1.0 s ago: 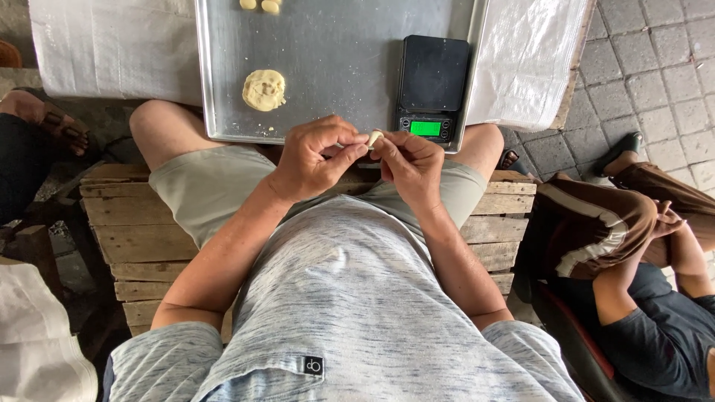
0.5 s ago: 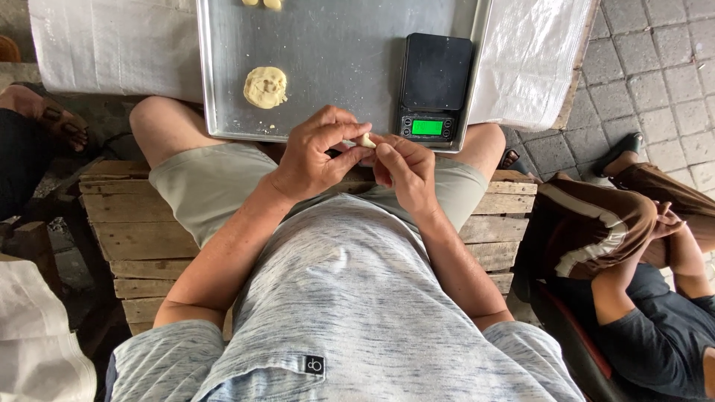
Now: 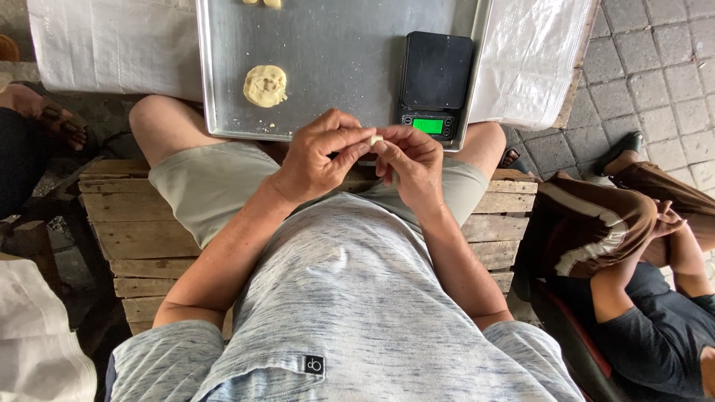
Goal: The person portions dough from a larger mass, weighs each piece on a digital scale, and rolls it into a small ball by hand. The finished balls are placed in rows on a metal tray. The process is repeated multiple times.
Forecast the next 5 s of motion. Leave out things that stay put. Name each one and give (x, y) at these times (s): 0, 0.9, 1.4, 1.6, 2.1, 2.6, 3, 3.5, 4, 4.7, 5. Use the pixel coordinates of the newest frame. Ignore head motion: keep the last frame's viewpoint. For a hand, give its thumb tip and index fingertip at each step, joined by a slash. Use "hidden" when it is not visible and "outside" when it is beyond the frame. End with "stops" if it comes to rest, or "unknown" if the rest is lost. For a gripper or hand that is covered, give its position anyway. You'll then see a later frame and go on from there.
small pale dough piece: (375, 141) (376, 146) (375, 145) (370, 149) (367, 154) (370, 145) (377, 143) (380, 149) (378, 155) (363, 151) (373, 153)
left hand: (368, 143)/(374, 134) (376, 153)/(376, 145) (369, 150)/(371, 144) (368, 156)/(365, 142) (368, 161)/(367, 150) (368, 149)/(366, 143) (375, 149)/(374, 147) (372, 150)/(374, 143) (364, 162)/(366, 153) (372, 158)/(373, 153) (367, 150)/(384, 161)
right hand: (376, 143)/(378, 134) (384, 145)/(374, 139) (382, 149)/(378, 144) (378, 148)/(369, 151) (375, 147)/(359, 165) (375, 145)/(360, 163) (382, 140)/(363, 159) (380, 157)/(382, 140) (383, 160)/(386, 143) (370, 159)/(365, 143) (369, 159)/(373, 140)

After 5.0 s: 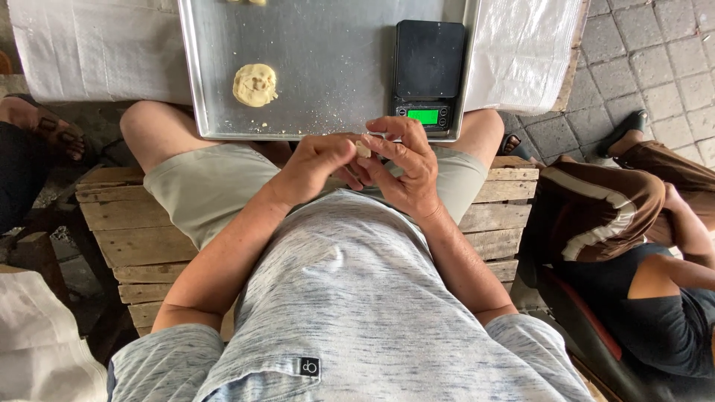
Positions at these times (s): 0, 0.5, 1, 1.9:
small pale dough piece: (363, 148) (364, 151) (365, 153) (357, 164)
left hand: (356, 146)/(376, 156) (367, 169)/(373, 167) (361, 156)/(381, 163) (357, 160)/(372, 163)
right hand: (360, 155)/(362, 135) (359, 165)/(355, 156) (362, 164)/(357, 139) (367, 166)/(361, 149)

